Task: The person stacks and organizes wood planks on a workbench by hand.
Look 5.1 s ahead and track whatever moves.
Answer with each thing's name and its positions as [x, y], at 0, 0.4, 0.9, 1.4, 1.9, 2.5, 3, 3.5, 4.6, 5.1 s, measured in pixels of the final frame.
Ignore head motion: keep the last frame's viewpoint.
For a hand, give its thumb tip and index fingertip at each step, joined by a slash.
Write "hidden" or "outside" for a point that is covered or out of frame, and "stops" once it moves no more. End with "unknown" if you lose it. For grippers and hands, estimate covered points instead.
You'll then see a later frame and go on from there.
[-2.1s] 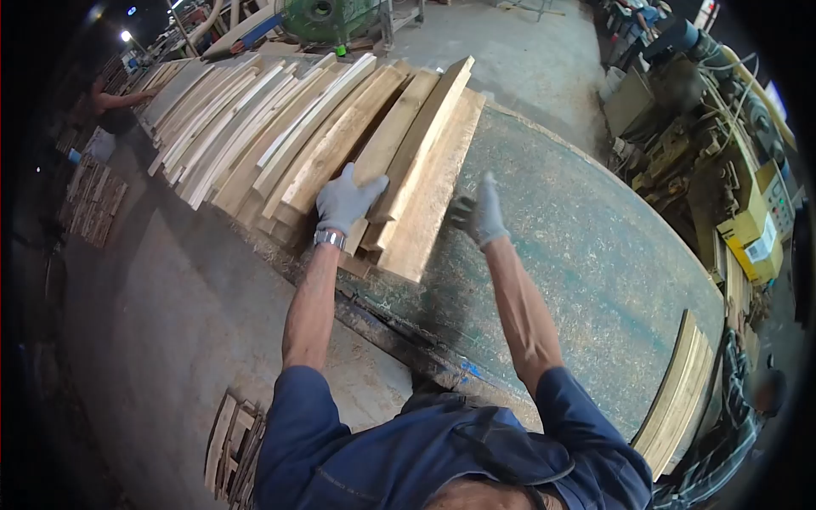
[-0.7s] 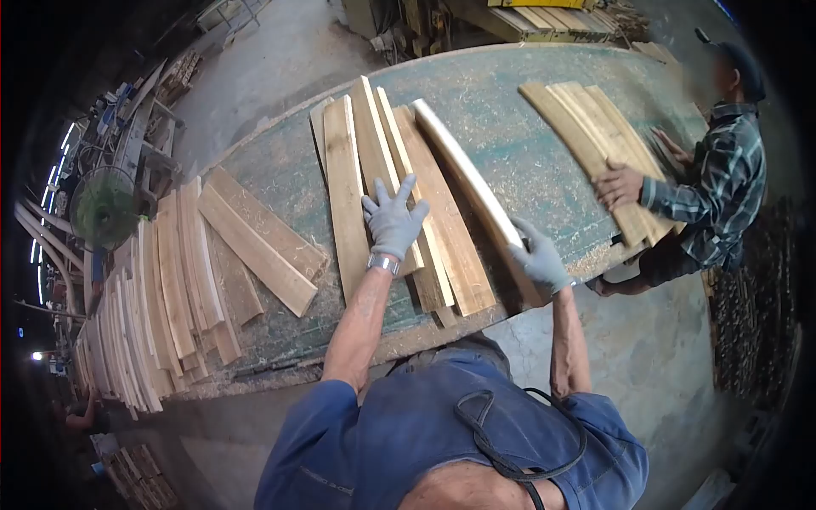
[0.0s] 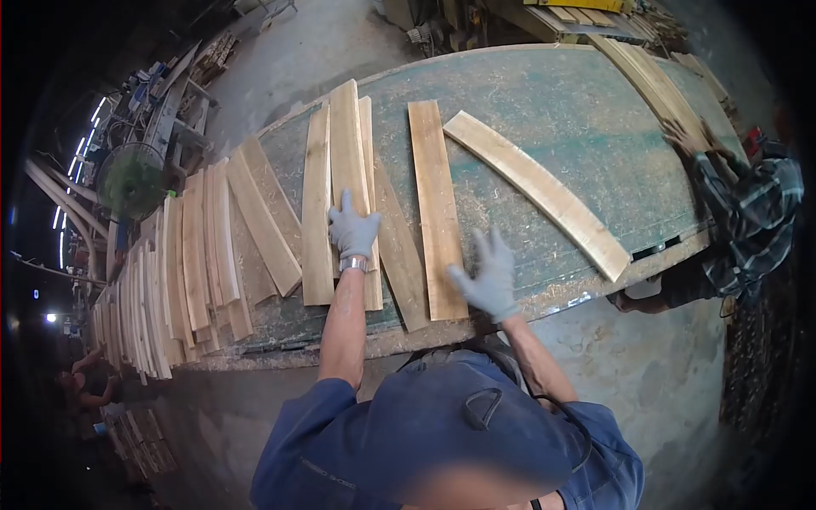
pale wood plank: [542, 185] [542, 185] [578, 158] [565, 143] [577, 154] [638, 167] stops
orange-brown wood plank: [437, 210] [460, 184] [546, 159] [544, 165] [554, 169] [625, 172] stops
knotted tan wood plank: [369, 204] [408, 226] [499, 193] [494, 183] [529, 183] [604, 175] stops
tan wood plank: [348, 170] [384, 188] [435, 159] [451, 193] [493, 189] [579, 177] stops
dark tan wood plank: [399, 249] [399, 249] [399, 249] [399, 249] [399, 249] [399, 249] [407, 186] [495, 181] [502, 160] [484, 154]
pale wood plank: [316, 204] [316, 204] [316, 204] [316, 204] [316, 204] [317, 199] [359, 205] [461, 180] stops
yellowish wood plank: [335, 187] [335, 187] [335, 187] [335, 187] [335, 187] [335, 188] [360, 195] [375, 217] [425, 202] [425, 202]
light wood plank: [261, 223] [261, 223] [261, 223] [261, 223] [261, 223] [261, 223] [261, 223] [261, 223] [350, 195] [360, 201]
left hand: [378, 217]/[342, 192] [420, 227]/[377, 199] [474, 202]/[434, 176] [512, 255]/[477, 228] [522, 225]/[499, 199] [333, 201]/[296, 190] [375, 219]/[340, 201] [396, 220]/[362, 208] [346, 239]/[361, 228] [368, 201]/[340, 194]
right hand: [452, 272]/[469, 232] [511, 278]/[509, 238] [575, 233]/[596, 203] [560, 205]/[579, 179] [582, 219]/[598, 192] [464, 249]/[478, 210] [442, 246]/[443, 207] [500, 244]/[511, 215] [533, 226]/[532, 201] [501, 217]/[507, 193]

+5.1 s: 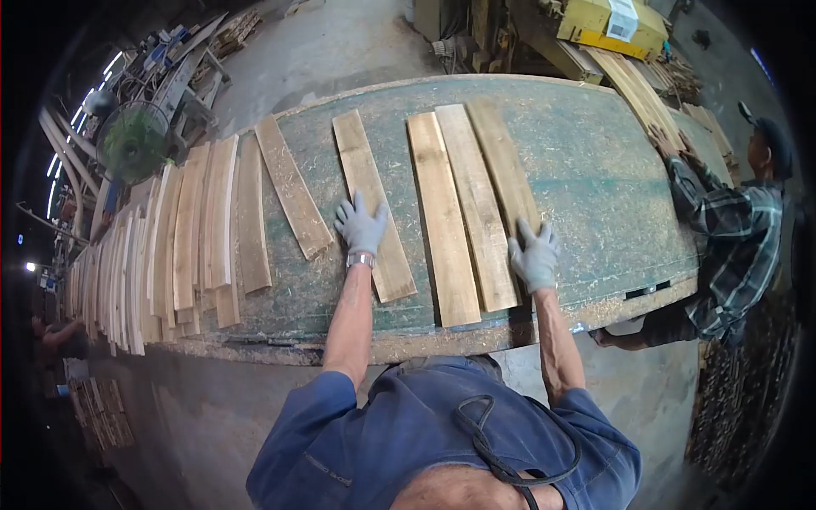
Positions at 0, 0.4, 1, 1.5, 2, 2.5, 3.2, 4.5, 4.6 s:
dark tan wood plank: [507, 178] [550, 203] [645, 223] [629, 224] [629, 224] [629, 224] hidden hidden hidden
pale wood plank: [478, 204] [522, 210] [628, 211] [618, 218] [618, 218] [618, 218] [618, 218] hidden hidden
yellowish wood plank: [442, 217] [493, 218] [609, 218] [603, 223] [603, 223] [603, 223] [603, 223] hidden hidden
light wood plank: [372, 204] [457, 220] [582, 221] [575, 223] [575, 223] [575, 223] [575, 223] hidden hidden
sawdust-covered wood plank: [292, 187] [292, 187] [292, 187] [281, 184] [274, 174] [435, 207] [521, 222] [611, 195] [626, 213]
light wood plank: hidden hidden [214, 216] [231, 202] [252, 185] [399, 206] [440, 182] [592, 205] [602, 214]
orange-brown wood plank: hidden hidden hidden [234, 209] [244, 191] [384, 208] [403, 221] [551, 219] [564, 215]
grey-brown wood plank: [252, 214] [252, 214] [252, 214] [252, 214] [272, 216] [401, 263] [434, 266] [574, 214] [586, 215]
left hand: [382, 205]/[354, 193] [472, 240]/[455, 215] [257, 236]/[232, 233] [272, 258]/[251, 249] [275, 199]/[241, 194] [394, 243]/[364, 210] [416, 270]/[406, 245] [551, 255]/[548, 218] [495, 240]/[490, 200]
right hand: [512, 241]/[521, 219] [543, 277]/[569, 257] [604, 252]/[617, 240] [300, 232]/[309, 197] [307, 247]/[299, 207] [445, 312]/[460, 267] [431, 253]/[458, 207] [615, 253]/[631, 248] [614, 246]/[628, 239]

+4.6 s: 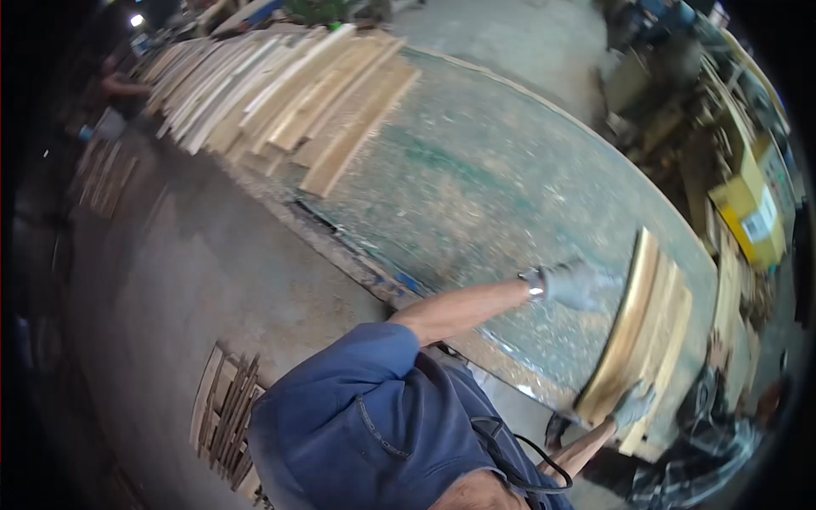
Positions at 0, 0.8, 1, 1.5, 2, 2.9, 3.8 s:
brown wood plank: [361, 130] [361, 130] [408, 124] [423, 117] [544, 230] [589, 291] [589, 291]
sawdust-covered wood plank: hidden [344, 110] [344, 110] [399, 96] [529, 197] [576, 258] [579, 252]
light wood plank: hidden hidden [357, 88] [384, 89] [509, 184] [515, 197] [555, 241]
golden wood plank: hidden hidden hidden hidden hidden [570, 164] [466, 196]
grey-tan wood plank: hidden [303, 98] [331, 107] [361, 128] [470, 214] [458, 203] [376, 182]
left hand: [597, 309]/[612, 279] [266, 134]/[271, 137] [314, 146]/[317, 151] [376, 111]/[351, 101] [496, 220]/[468, 181] [461, 211]/[454, 181] [492, 223]/[472, 180]
right hand: [642, 380]/[652, 383] [479, 206]/[488, 196] [402, 134]/[427, 130] [400, 132]/[417, 130] [517, 279]/[543, 266] [479, 226]/[501, 227] [514, 284]/[524, 261]

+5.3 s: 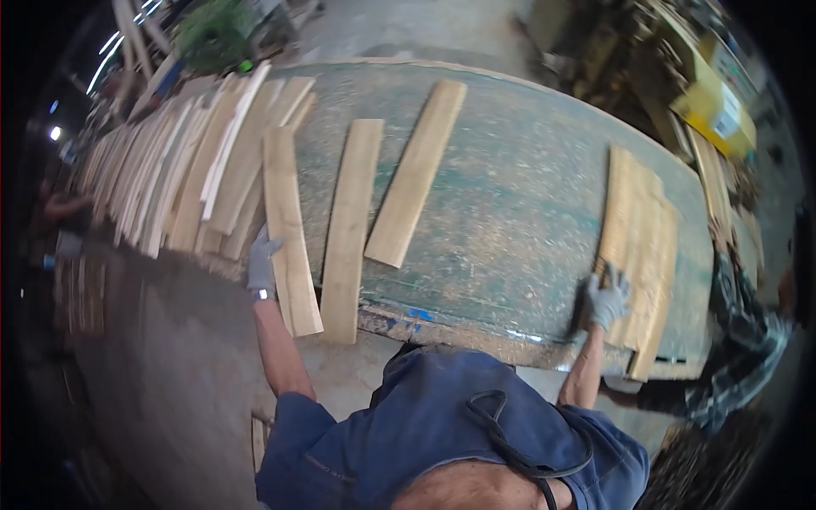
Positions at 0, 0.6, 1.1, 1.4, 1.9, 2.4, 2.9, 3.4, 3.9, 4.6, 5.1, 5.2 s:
brown wood plank: [659, 287] [682, 312] [682, 312] [682, 312] [682, 312] [682, 312] [682, 312] hidden hidden hidden hidden hidden
sawdust-covered wood plank: [644, 261] [672, 284] [672, 284] [672, 284] [672, 284] [672, 284] [672, 284] hidden hidden hidden hidden hidden
light wood plank: [629, 252] [659, 270] [659, 270] [659, 270] [659, 270] [659, 270] [659, 270] hidden hidden hidden hidden hidden
golden wood plank: [613, 236] [641, 252] [641, 252] [641, 252] [641, 252] [641, 252] [641, 252] hidden hidden hidden hidden hidden
grey-tan wood plank: [349, 229] [451, 224] [499, 228] [488, 228] [482, 199] [494, 209] [513, 201] [645, 280] [665, 277] [662, 287] stops
tan wood plank: [416, 172] [487, 148] [555, 202] [524, 220] [520, 200] [531, 220] [550, 213] [668, 282] [683, 277] [677, 291] stops
knotted pale wood plank: [289, 229] [412, 199] [449, 199] [449, 199] [449, 199] [464, 206] [484, 202] [630, 280] [648, 273] [646, 285] stops
tan wood plank: hidden hidden [256, 149] [260, 140] [309, 156] [428, 188] [452, 189] [608, 276] [631, 269] [630, 281] stops
yellowish wood plank: hidden hidden hidden hidden hidden hidden hidden hidden [248, 157] [248, 157] [390, 183] [430, 191]
white-edged wood plank: hidden hidden [236, 134] [236, 134] [236, 134] [236, 134] [236, 134] [236, 134] [236, 134] [230, 145] [353, 164] [390, 176]
white-edged wood plank: hidden hidden hidden hidden hidden hidden hidden hidden hidden [217, 147] [324, 163] [356, 165]
left hand: [280, 244]/[281, 222] [423, 198]/[401, 191] [245, 214]/[223, 189] [249, 202]/[225, 194] [328, 201]/[291, 186] [419, 238]/[391, 213] [446, 191]/[430, 185] [620, 302]/[613, 289] [286, 169]/[265, 166] [232, 191]/[221, 174] [351, 227]/[345, 209] [379, 223]/[383, 212]
right hand: [594, 277]/[610, 265] [453, 208]/[476, 181] [543, 262]/[558, 241] [487, 302]/[521, 274] [462, 265]/[497, 234] [530, 265]/[557, 246] [529, 287]/[558, 263] [652, 332]/[667, 330] [640, 307]/[652, 305] [256, 196]/[277, 178] [387, 218]/[402, 217] [436, 232]/[435, 238]

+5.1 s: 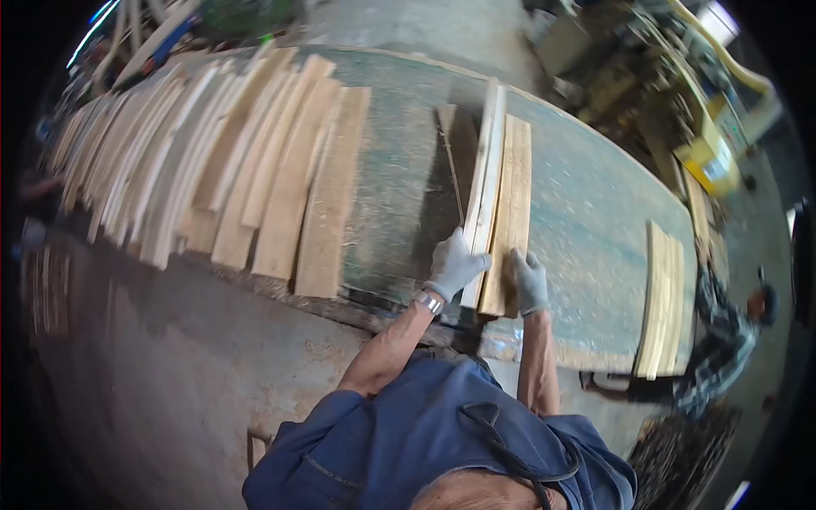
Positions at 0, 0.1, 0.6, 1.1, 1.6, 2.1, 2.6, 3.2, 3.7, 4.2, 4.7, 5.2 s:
yellowish wood plank: [510, 214] [546, 228] [612, 283] [612, 283] [612, 283] [597, 273] [597, 256] [666, 290] stops
dark sawdust-covered wood plank: [453, 153] [453, 153] [533, 223] [583, 236] [584, 245] [584, 245] [580, 253] [652, 286] stops
white-edged wood plank: [488, 191] [518, 210] [489, 238] [545, 251] [546, 229] [560, 235] [561, 244] [637, 283] stops
white-edged wood plank: [478, 189] [499, 195] [461, 203] [525, 213] [515, 240] [516, 223] [545, 235] [627, 288] stops
brown sawdust-covered wood plank: [334, 191] [334, 191] [334, 191] [334, 191] [334, 191] [334, 191] [334, 191] [334, 191] [378, 170] [424, 183] [562, 237] [567, 243]
dark tan wood plank: hidden [296, 175] [296, 175] [296, 175] [296, 175] [296, 175] [296, 175] [296, 175] [354, 170] [401, 196] [518, 232] [534, 218]
pale wood plank: hidden hidden hidden hidden hidden hidden hidden [268, 160] [322, 137] [394, 148] [536, 206] [571, 256]
pale wood plank: hidden hidden hidden hidden hidden hidden hidden hidden [304, 167] [373, 182] [459, 221] [423, 214]
left hand: [484, 256]/[467, 234] [508, 254]/[500, 241] [459, 299]/[450, 268] [517, 293]/[509, 263] [513, 285]/[514, 266] [517, 267]/[509, 236] [559, 265]/[556, 237] [233, 201]/[200, 227] [312, 200]/[277, 196] [413, 188]/[358, 158] [478, 214]/[470, 196] [423, 214]/[410, 208]
right hand: [511, 249]/[512, 247] [551, 265]/[541, 268] [525, 291]/[548, 263] [565, 290]/[594, 288] [526, 277]/[553, 254] [598, 299]/[622, 296] [601, 293]/[617, 284] [514, 286]/[525, 266] [386, 229]/[398, 198] [425, 270]/[425, 238] [512, 306]/[547, 280] [517, 291]/[545, 270]

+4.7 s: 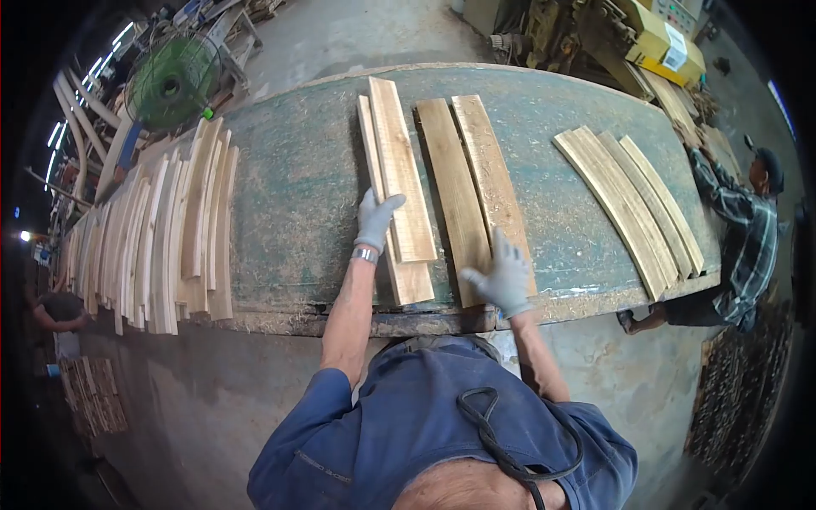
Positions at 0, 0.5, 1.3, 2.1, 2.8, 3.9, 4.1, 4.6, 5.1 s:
brown sawdust-covered wood plank: [495, 185] [503, 189] [502, 184] [575, 180] [704, 218] hidden hidden hidden hidden
dark tan wood plank: [453, 198] [461, 178] [463, 187] [557, 192] [691, 213] hidden hidden hidden hidden
pale wood plank: [402, 168] [408, 202] [408, 202] [602, 179] [696, 197] hidden hidden hidden hidden
pale wood plank: [389, 210] [352, 217] [357, 219] [493, 208] [662, 209] hidden hidden hidden hidden
bunch of curved wood planks: [198, 229] [198, 229] [198, 229] [198, 229] [198, 229] [202, 228] [210, 230] [246, 208] [304, 197]
left hand: [402, 197]/[393, 184] [350, 217]/[339, 216] [376, 226]/[351, 211] [508, 240]/[490, 213] [647, 216]/[643, 197] [159, 317]/[164, 313] [182, 312]/[190, 308] [185, 213]/[190, 224] [251, 209]/[247, 216]
right hand: [464, 273]/[497, 235] [468, 256]/[489, 225] [504, 242]/[522, 216] [583, 250]/[595, 239] [651, 220]/[664, 213] [431, 182]/[438, 172] [304, 188]/[310, 173] [231, 196]/[250, 176] [303, 224]/[317, 183]

